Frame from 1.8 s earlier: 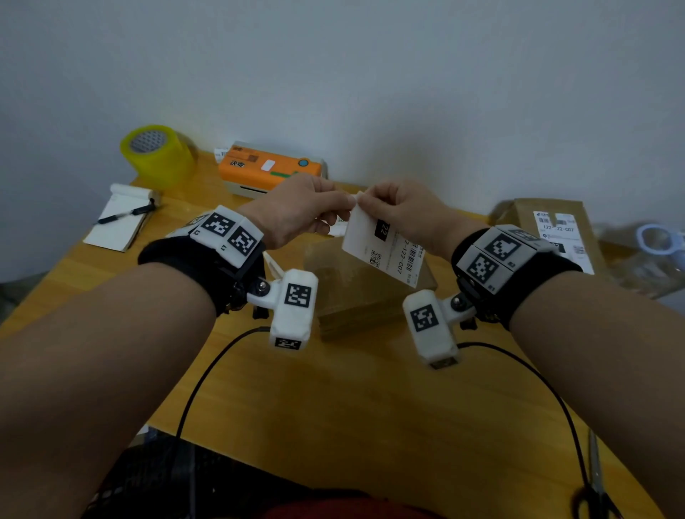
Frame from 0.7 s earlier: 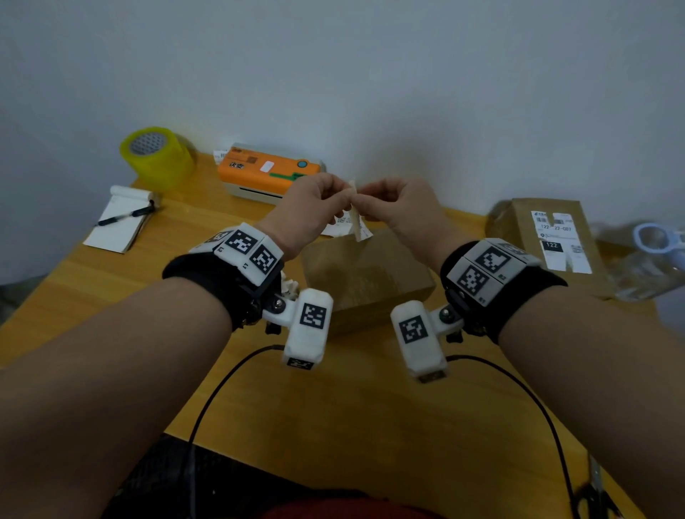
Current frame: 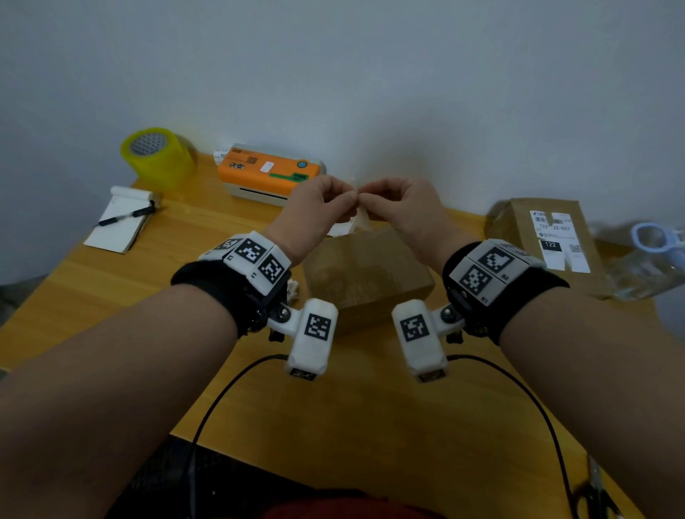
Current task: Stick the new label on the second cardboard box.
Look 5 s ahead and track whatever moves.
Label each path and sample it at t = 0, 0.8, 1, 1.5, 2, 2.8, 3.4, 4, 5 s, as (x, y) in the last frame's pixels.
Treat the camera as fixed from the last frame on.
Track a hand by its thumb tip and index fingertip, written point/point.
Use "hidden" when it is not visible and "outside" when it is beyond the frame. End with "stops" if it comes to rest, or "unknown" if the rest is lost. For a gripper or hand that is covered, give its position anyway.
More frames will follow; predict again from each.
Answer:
white printed shipping label: (360, 214) (359, 216) (351, 201) (339, 212) (320, 225) (322, 216) (323, 193) stops
left hand: (354, 191)/(357, 196) (354, 194)/(359, 200) (351, 193)/(356, 199) (334, 189)/(339, 197) (324, 185)/(333, 199) (315, 194)/(324, 206) (323, 186)/(324, 199) (315, 190)/(318, 204) (318, 200)/(324, 201)
right hand: (362, 198)/(357, 192) (359, 201)/(354, 195) (359, 200)/(352, 194) (346, 192)/(337, 182) (336, 192)/(327, 183) (328, 190)/(323, 196) (334, 186)/(327, 195) (326, 201)/(324, 205) (330, 197)/(327, 204)

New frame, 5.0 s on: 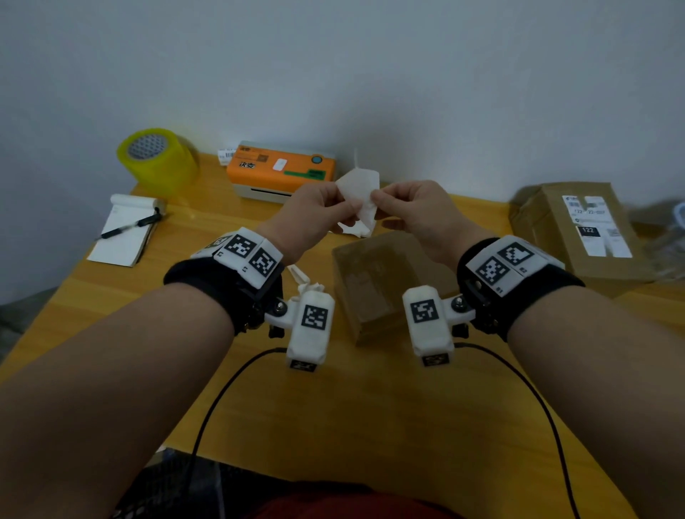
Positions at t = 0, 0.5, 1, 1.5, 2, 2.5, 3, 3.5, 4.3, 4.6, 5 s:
white printed shipping label: (360, 195) (356, 184) (350, 180) (358, 192) (360, 191) (362, 183) (359, 214) (363, 208) (363, 183) (365, 181) (373, 188)
white label backing paper: hidden hidden hidden hidden hidden hidden hidden (342, 205) (335, 186) (330, 184) (323, 191)
left hand: (359, 200)/(362, 201) (361, 197)/(362, 209) (364, 198)/(363, 211) (355, 215)/(356, 220) (355, 209)/(353, 207) (358, 200)/(354, 207) (331, 213)/(331, 219) (353, 179)/(350, 181) (324, 152)/(324, 178) (310, 157)/(309, 176) (299, 168)/(294, 193)
right hand: (370, 195)/(366, 204) (356, 210)/(364, 215) (360, 202)/(363, 210) (370, 212)/(374, 219) (377, 175)/(355, 202) (366, 199)/(371, 211) (379, 211)/(385, 219) (365, 202)/(356, 203) (381, 159)/(383, 174) (388, 160)/(390, 177) (397, 170)/(398, 190)

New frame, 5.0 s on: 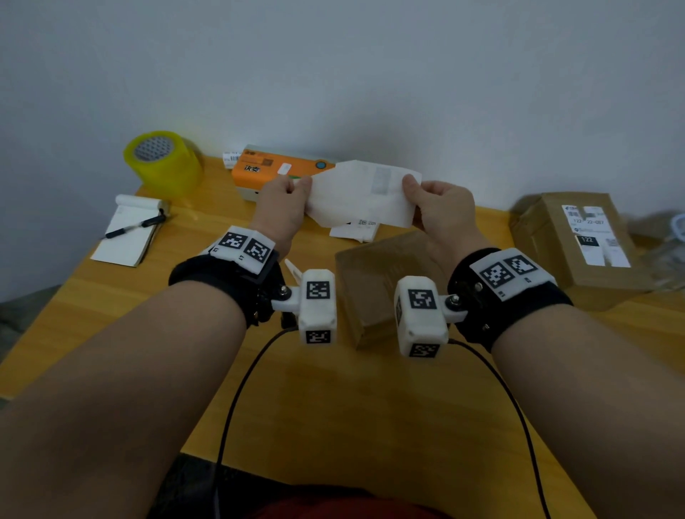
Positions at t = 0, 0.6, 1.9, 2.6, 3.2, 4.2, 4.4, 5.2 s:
white printed shipping label: (378, 194) (385, 201) (373, 213) (415, 253) (408, 261) (425, 251) (422, 252) (414, 259)
white label backing paper: (329, 196) (314, 205) hidden hidden hidden hidden hidden hidden
left hand: (306, 172)/(300, 197) (275, 186)/(274, 206) (307, 190)/(332, 244) (376, 243)/(377, 255) (387, 256)/(373, 255) (404, 241)/(392, 249) (400, 242)/(385, 248) (399, 247)/(388, 252)
right hand: (402, 177)/(402, 196) (414, 181)/(414, 198) (388, 200)/(399, 193) (453, 255)/(447, 246) (445, 251)/(456, 234) (465, 237)/(464, 241) (463, 236)/(463, 241) (428, 259)/(436, 221)

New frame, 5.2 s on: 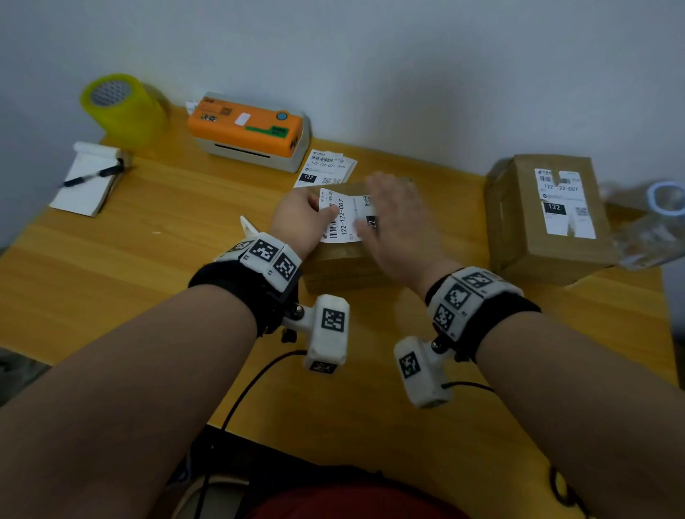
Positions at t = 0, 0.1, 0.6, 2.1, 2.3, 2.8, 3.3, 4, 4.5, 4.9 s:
white printed shipping label: (351, 216) (358, 216) (358, 217) (352, 218) (361, 212) (356, 217) (353, 213) (365, 223) (365, 237) (373, 244)
brown taped cardboard box: (353, 242) (353, 242) (353, 242) (353, 242) (353, 242) (353, 242) (353, 242) (362, 238) (359, 248) (362, 253)
left hand: (337, 203)/(327, 209) (336, 204)/(325, 208) (333, 204)/(325, 211) (347, 201)/(342, 177) (366, 222)/(359, 190) (356, 221)/(347, 186) (351, 221)/(337, 190) (331, 218)/(318, 186) (332, 231)/(308, 184) (381, 254)/(373, 211)
right hand: (360, 216)/(376, 176) (342, 241)/(358, 198) (335, 246)/(357, 199) (365, 209)/(366, 174) (368, 217)/(364, 188) (368, 216)/(363, 182) (364, 215)/(359, 185) (390, 220)/(406, 206) (382, 249)/(402, 217) (394, 229)/(411, 234)

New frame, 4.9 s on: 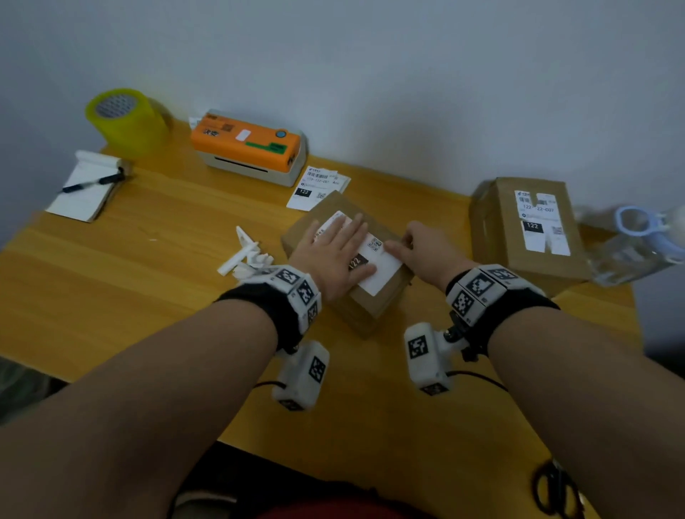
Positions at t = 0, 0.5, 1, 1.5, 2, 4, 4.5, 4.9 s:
white printed shipping label: (364, 255) (368, 234) (361, 231) (176, 140) (17, 240) (143, 383) (139, 389) (125, 406)
brown taped cardboard box: (353, 264) (367, 250) (362, 247) (192, 142) (35, 225) (154, 377) (149, 384) (149, 395)
left hand: (372, 263)/(365, 224) (326, 239)/(286, 244) (333, 247)/(317, 248) (153, 140)/(158, 141) (6, 245)/(3, 229) (129, 403)/(130, 392) (112, 403)/(113, 397) (55, 405)/(59, 400)
right hand: (384, 241)/(400, 246) (394, 244)/(407, 264) (368, 248)/(398, 245) (187, 169)/(243, 145) (54, 243)/(108, 202) unknown

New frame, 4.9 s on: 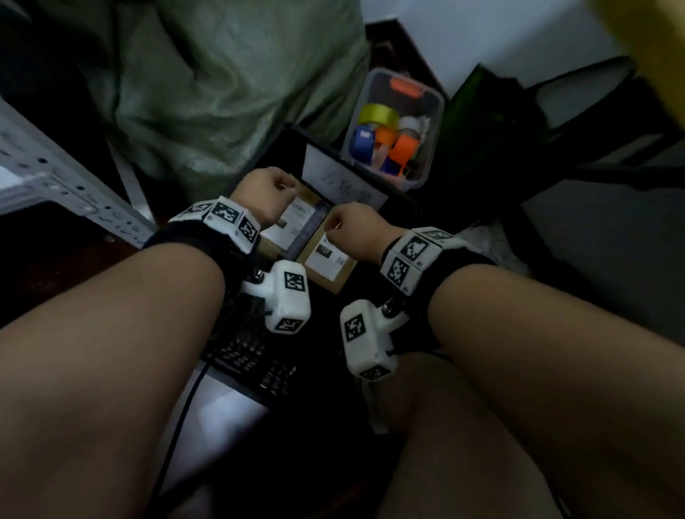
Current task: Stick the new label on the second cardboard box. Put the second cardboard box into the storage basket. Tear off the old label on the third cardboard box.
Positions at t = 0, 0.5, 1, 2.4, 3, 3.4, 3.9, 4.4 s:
right hand: (329, 228)/(331, 235) outside unknown

